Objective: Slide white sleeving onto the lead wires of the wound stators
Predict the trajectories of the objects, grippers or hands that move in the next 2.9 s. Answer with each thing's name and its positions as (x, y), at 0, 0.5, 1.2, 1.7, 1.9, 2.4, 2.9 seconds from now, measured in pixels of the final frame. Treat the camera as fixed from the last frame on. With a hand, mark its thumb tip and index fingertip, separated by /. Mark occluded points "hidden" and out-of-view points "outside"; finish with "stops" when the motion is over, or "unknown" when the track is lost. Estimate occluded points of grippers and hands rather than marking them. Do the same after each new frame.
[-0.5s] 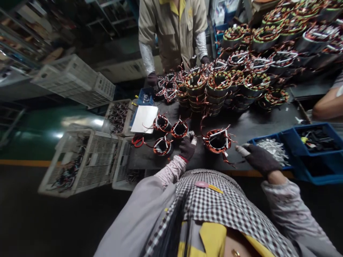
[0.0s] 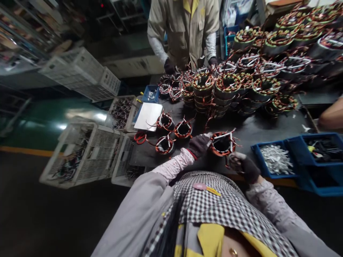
left hand: (209, 141)/(210, 136) (209, 126)/(216, 127) (216, 140)/(216, 136) (219, 159)/(226, 151) (221, 159)/(228, 149) (226, 142)/(223, 142) (221, 142)/(219, 143)
right hand: (228, 153)/(236, 161) (227, 151)/(228, 151) (281, 155)/(277, 154) (276, 164)/(272, 161) (233, 171)/(229, 164) (220, 152)/(218, 155) (221, 149)/(218, 152)

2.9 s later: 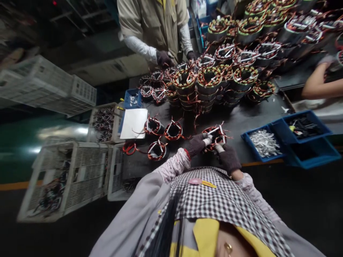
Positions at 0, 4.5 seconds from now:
wound stator with red lead wires: (214, 138) (182, 142)
left hand: (213, 140)/(211, 141) (218, 151)/(215, 145)
right hand: (214, 146)/(212, 150) (263, 139)/(259, 138)

